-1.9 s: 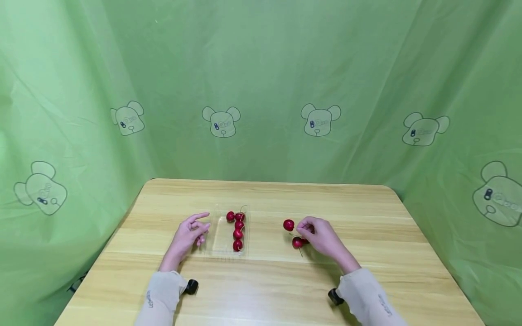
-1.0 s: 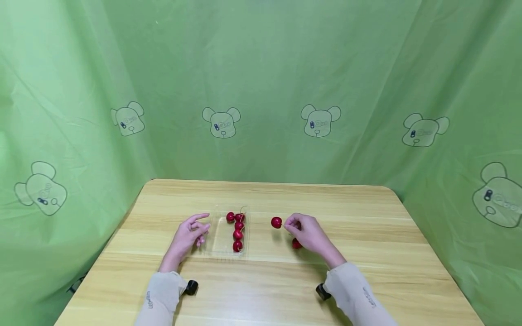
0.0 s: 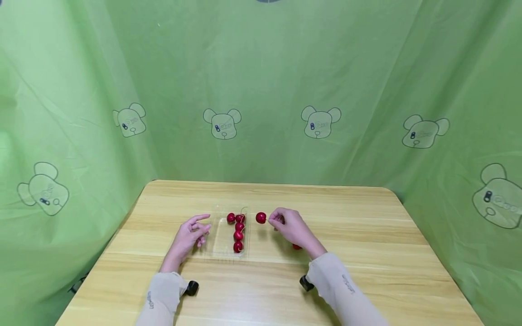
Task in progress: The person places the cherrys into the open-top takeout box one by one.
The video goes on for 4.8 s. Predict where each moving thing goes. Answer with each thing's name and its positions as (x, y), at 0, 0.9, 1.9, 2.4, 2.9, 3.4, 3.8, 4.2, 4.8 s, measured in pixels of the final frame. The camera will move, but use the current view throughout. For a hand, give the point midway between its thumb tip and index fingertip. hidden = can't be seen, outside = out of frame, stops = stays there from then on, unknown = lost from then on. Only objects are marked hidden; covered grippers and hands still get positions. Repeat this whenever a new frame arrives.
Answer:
red cherry: (261, 217) (241, 213) (231, 217) (231, 219) (232, 221) (231, 224) stops
right hand: (282, 221) (262, 214) (252, 216) (250, 217) (249, 218) (248, 220) (249, 220) (248, 219) (258, 217)

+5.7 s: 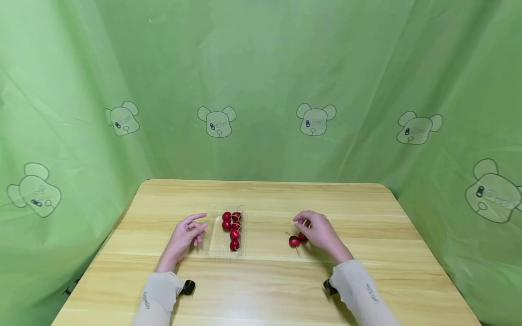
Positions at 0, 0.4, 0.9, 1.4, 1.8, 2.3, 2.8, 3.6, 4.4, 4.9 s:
red cherry: (303, 236) (303, 236) hidden hidden hidden hidden (290, 230) (278, 221) (272, 224) (266, 222)
right hand: (307, 222) (313, 227) (302, 228) (299, 231) (299, 231) (293, 224) (293, 216) (292, 212) (296, 216) (288, 214)

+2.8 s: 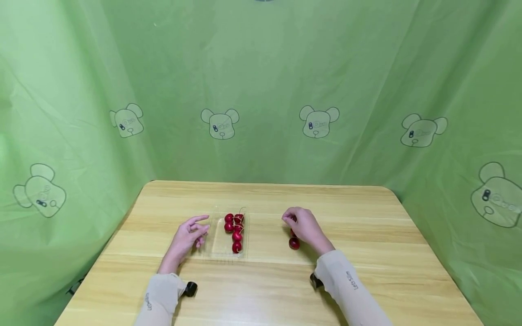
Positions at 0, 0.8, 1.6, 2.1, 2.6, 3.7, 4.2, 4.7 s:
red cherry: (293, 233) (281, 223) (274, 226) (268, 224) (265, 222) (246, 224) (239, 226) (233, 228)
right hand: (295, 218) (295, 214) (299, 218) (291, 216) (287, 214) (268, 215) (261, 218) (254, 221)

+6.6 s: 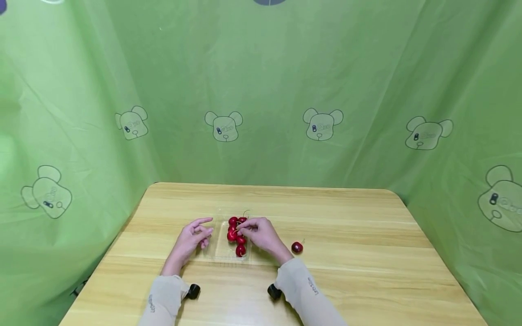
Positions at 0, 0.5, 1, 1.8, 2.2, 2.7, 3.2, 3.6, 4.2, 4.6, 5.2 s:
right hand: (252, 229) (252, 230) (251, 231) (253, 230) (253, 230) (254, 229) (261, 225) (284, 222) (311, 231) (314, 237) (316, 242)

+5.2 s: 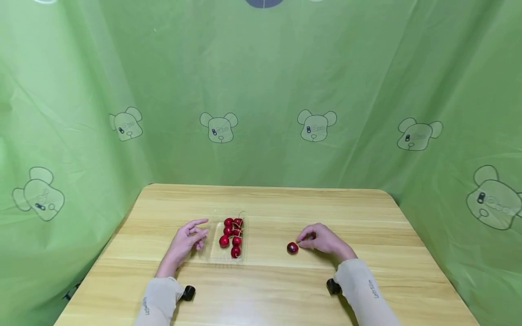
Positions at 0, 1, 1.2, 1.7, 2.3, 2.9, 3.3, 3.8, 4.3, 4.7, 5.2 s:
dark red cherry: (292, 248) (289, 238) (290, 238) (291, 238) (287, 233) (280, 231) (273, 229) (264, 229) (252, 229) (243, 231) (234, 235)
right hand: (311, 242) (309, 235) (310, 235) (312, 235) (308, 231) (301, 229) (294, 227) (284, 227) (273, 227) (264, 228) (255, 232)

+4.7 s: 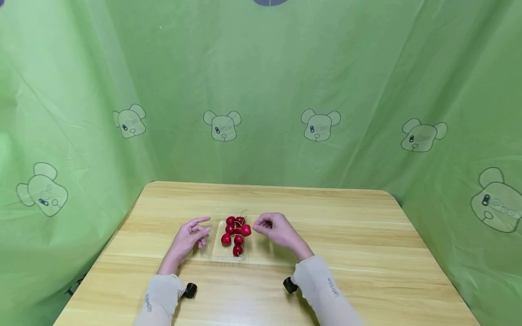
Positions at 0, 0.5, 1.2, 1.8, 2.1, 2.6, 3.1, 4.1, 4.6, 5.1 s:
dark red cherry: (245, 230) (237, 234) (231, 240) (229, 243) (229, 244) stops
right hand: (267, 227) (257, 231) (251, 238) stops

